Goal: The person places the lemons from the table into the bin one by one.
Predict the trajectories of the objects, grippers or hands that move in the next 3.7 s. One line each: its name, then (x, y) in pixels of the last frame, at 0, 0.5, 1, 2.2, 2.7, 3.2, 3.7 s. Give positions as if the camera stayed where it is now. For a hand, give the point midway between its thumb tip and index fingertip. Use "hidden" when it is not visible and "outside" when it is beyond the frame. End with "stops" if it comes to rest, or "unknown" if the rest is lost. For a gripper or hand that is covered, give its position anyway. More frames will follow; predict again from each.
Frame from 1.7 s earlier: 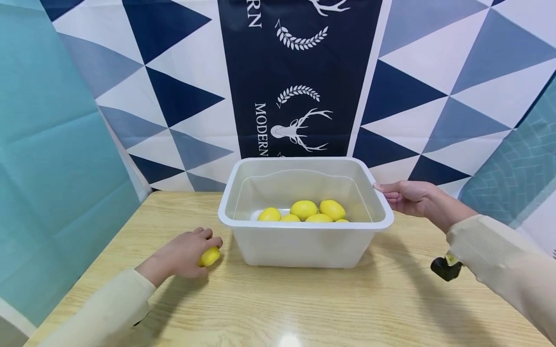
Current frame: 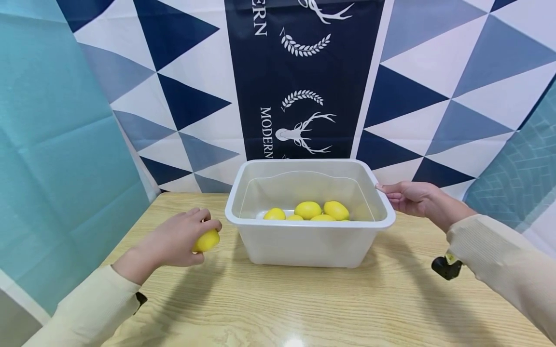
yellow lemon: (204, 240) (205, 234) (206, 228) (232, 205) (248, 194) (264, 181) hidden
left hand: (218, 244) (218, 238) (220, 234) (243, 213) (261, 202) (278, 188) unknown

